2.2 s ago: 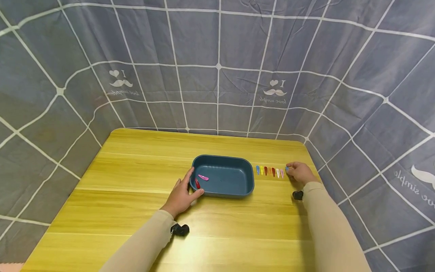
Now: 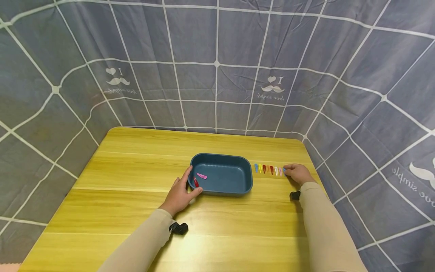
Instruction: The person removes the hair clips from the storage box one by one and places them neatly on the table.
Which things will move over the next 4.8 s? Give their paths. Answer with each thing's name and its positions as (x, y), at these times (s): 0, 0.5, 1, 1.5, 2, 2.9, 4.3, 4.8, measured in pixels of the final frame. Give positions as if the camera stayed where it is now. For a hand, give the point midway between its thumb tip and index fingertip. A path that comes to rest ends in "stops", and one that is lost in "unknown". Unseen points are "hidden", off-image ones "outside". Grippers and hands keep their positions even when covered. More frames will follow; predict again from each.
right hand: (283, 169) (283, 170) (283, 169) (284, 164) (256, 151) (210, 158) (193, 182) (195, 184)

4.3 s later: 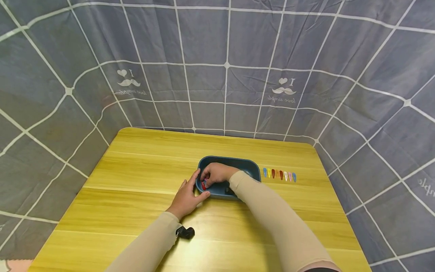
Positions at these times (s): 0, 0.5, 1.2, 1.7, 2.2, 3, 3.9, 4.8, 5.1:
bright pink hair clip: hidden hidden (207, 181) (207, 181) hidden hidden (236, 158) (267, 153) (285, 158)
right hand: (201, 185) (202, 187) (204, 184) (205, 184) (207, 181) (215, 173) (231, 156) (262, 152) (281, 158)

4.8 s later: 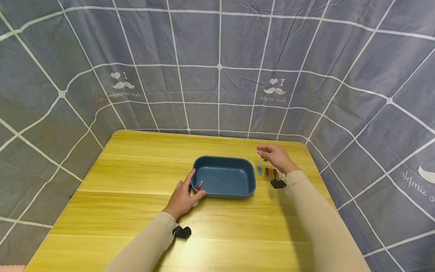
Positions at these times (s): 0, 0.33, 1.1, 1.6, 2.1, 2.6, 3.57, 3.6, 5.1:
bright pink hair clip: (260, 152) (278, 157) (294, 172) (293, 174) stops
right hand: (255, 151) (274, 156) (291, 172) (291, 174) (291, 174) (290, 174) (278, 159) (276, 158) (200, 178)

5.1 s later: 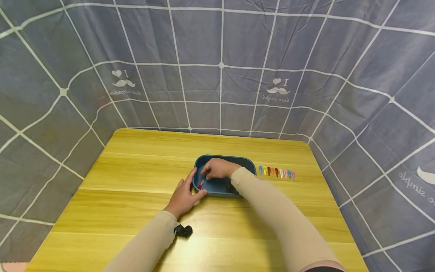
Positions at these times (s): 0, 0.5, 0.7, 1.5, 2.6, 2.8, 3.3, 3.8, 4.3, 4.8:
red hair clip: (201, 184) (200, 185) (200, 185) (200, 185) (209, 167) (213, 163) (221, 159) (230, 159) (244, 162) (248, 160)
right hand: (201, 177) (197, 188) (198, 187) (200, 185) (206, 169) (210, 166) (216, 160) (227, 159) (236, 154) (240, 153)

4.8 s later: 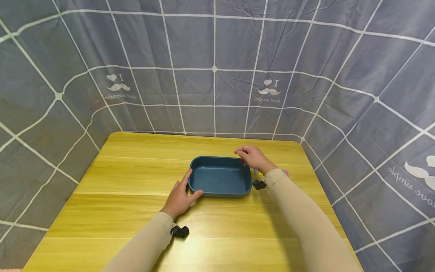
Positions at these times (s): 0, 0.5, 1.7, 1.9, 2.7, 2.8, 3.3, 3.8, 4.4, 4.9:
red hair clip: (242, 160) (244, 158) (260, 149) (269, 148) (292, 159) (293, 161) (293, 170) stops
right hand: (234, 153) (238, 153) (259, 149) (268, 148) (294, 158) (296, 161) (294, 171) (293, 172) stops

